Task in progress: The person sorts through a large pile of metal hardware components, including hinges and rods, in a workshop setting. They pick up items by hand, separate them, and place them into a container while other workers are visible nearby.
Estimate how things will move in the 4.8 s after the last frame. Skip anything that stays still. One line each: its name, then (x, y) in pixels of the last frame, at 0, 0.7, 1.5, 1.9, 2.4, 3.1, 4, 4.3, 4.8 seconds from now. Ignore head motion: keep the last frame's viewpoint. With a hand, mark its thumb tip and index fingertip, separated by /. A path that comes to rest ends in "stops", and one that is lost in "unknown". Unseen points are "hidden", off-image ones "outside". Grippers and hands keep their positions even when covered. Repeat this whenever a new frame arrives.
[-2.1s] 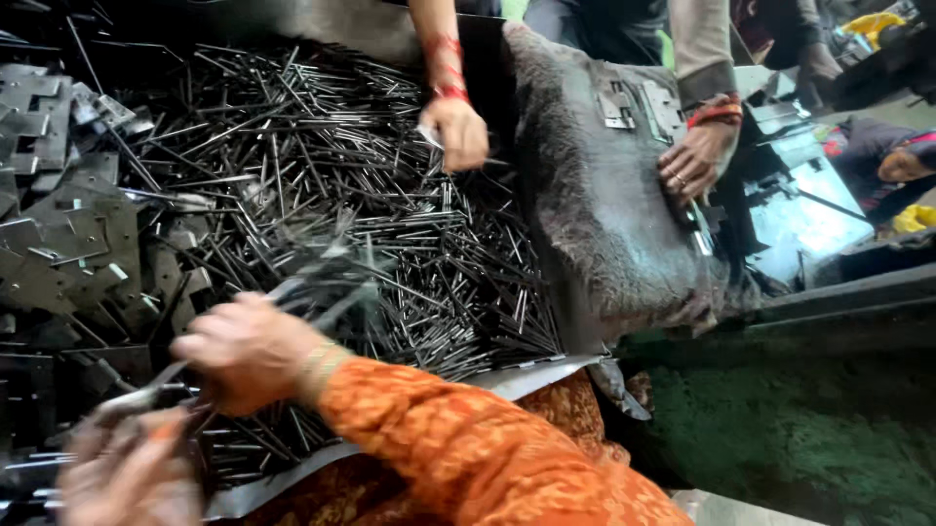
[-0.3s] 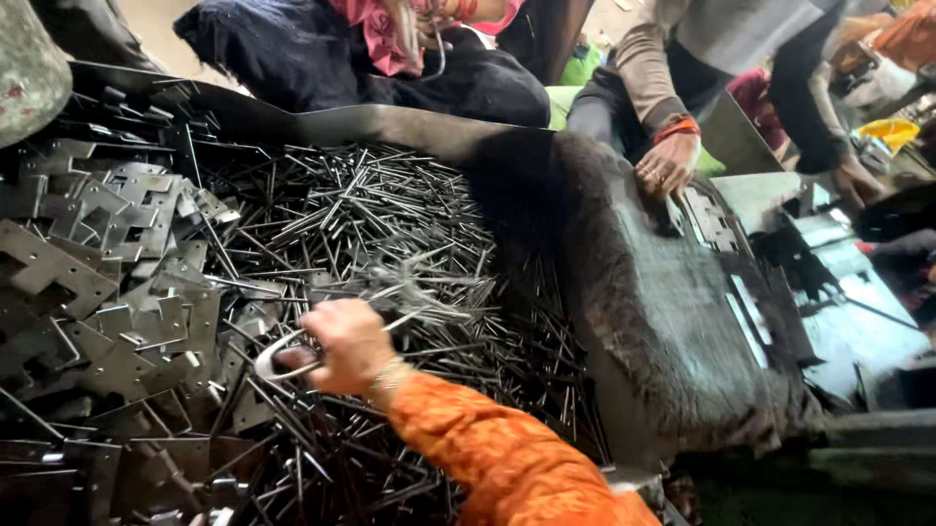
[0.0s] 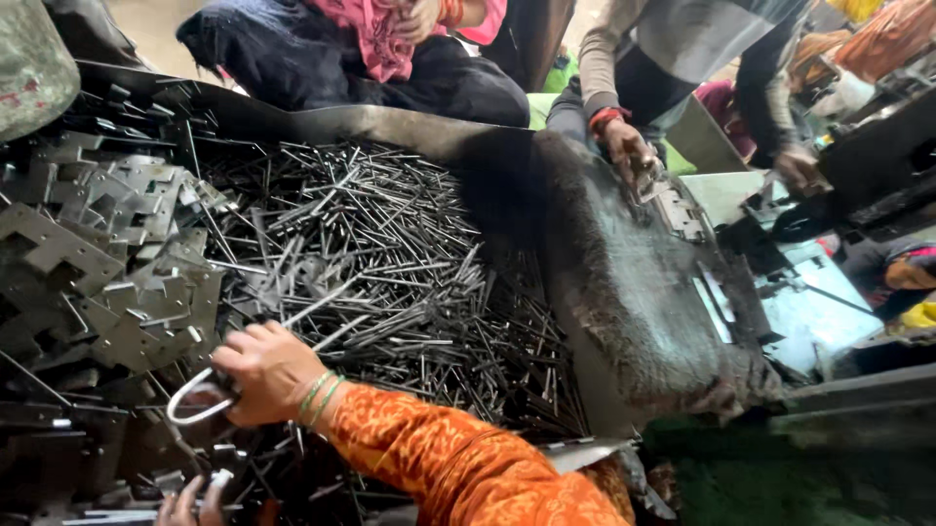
U-shaped wire fork tool: (271, 351) (141, 370) (141, 370) (141, 370) (141, 370) (141, 370) (192, 384) (360, 404) (377, 359)
left hand: (261, 494)/(212, 479) (255, 511)/(213, 498) (256, 498)/(227, 481) (238, 478)/(209, 468) (250, 476)/(220, 465) (266, 490)/(244, 485) (167, 436)/(118, 424) (344, 487)/(318, 477) outside/(303, 506)
right hand: (225, 404)/(222, 365) (121, 501)/(29, 508) (427, 452)/(411, 435) (441, 483)/(429, 464) (464, 505)/(456, 488) (478, 488)/(468, 470) (482, 470)/(475, 454) (470, 429)/(440, 424) (407, 395)/(395, 334)

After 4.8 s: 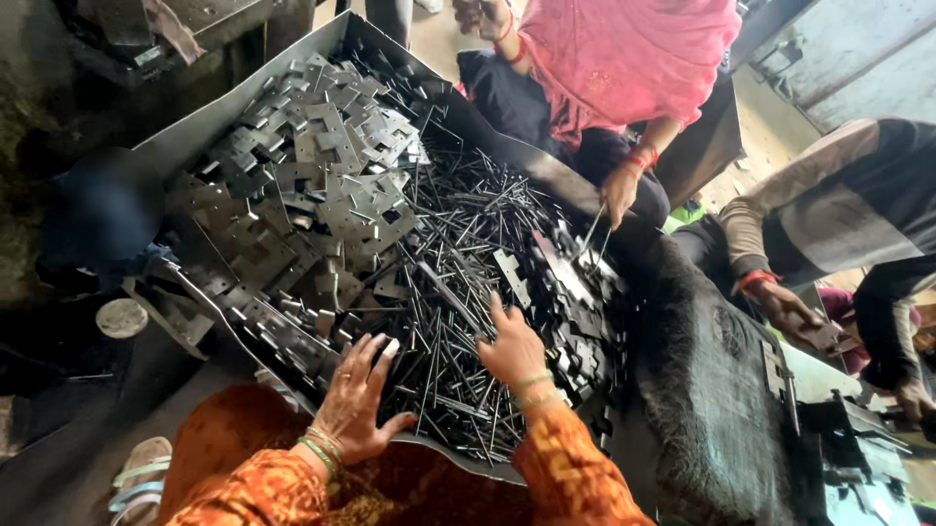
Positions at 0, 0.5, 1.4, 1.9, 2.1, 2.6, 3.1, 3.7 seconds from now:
U-shaped wire fork tool: (465, 307) (485, 351) (365, 245) (286, 175) (258, 173) (420, 292) (354, 232) (360, 282)
left hand: (412, 417)/(392, 341) (432, 433)/(406, 352) (397, 384)/(393, 344) (389, 371)/(369, 331) (377, 362)/(368, 333) (379, 370)/(356, 319) (387, 378)/(356, 316) (389, 377)/(349, 313)
right hand: (478, 338)/(498, 288) (505, 425)/(513, 364) (540, 396)/(550, 347) (326, 219)/(325, 159) (292, 222)/(289, 150) (474, 336)/(457, 271) (408, 284)/(400, 234) (434, 324)/(409, 264)

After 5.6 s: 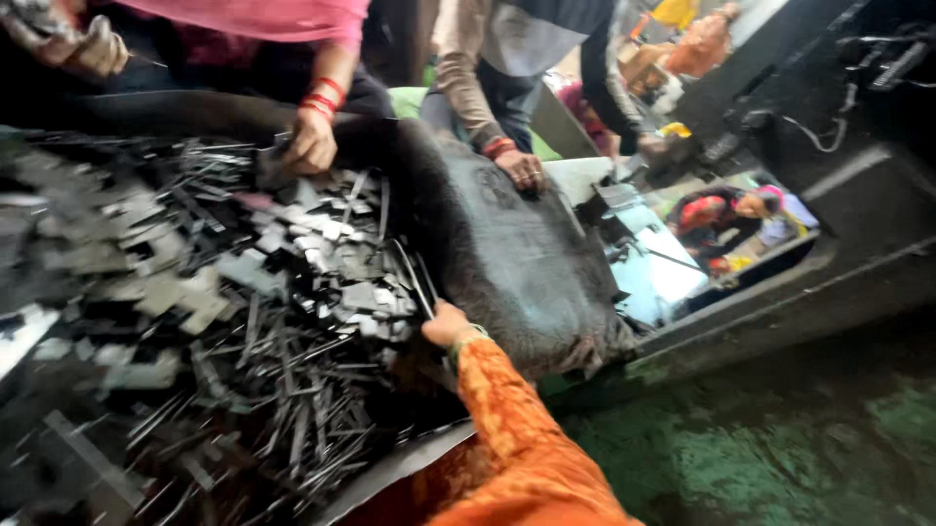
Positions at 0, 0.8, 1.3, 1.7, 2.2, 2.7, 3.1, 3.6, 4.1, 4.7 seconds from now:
U-shaped wire fork tool: (418, 285) (380, 220) (380, 220) hidden hidden hidden hidden hidden hidden hidden
dark steel hinge leaf: hidden (38, 447) (38, 447) (26, 408) (14, 399) (109, 483) (156, 471) outside (309, 415) (506, 263)
notched steel hinge leaf: hidden hidden hidden hidden hidden (298, 373) (320, 412) (350, 348) (323, 388) (511, 260)
right hand: (432, 324)/(433, 310) (431, 432)/(429, 385) (354, 367)/(366, 319) (137, 416)/(128, 329) (319, 413)/(334, 361) (295, 404)/(302, 346) (347, 395)/(327, 381) (372, 375)/(361, 350) (345, 408)/(323, 388) (483, 283)/(487, 261)

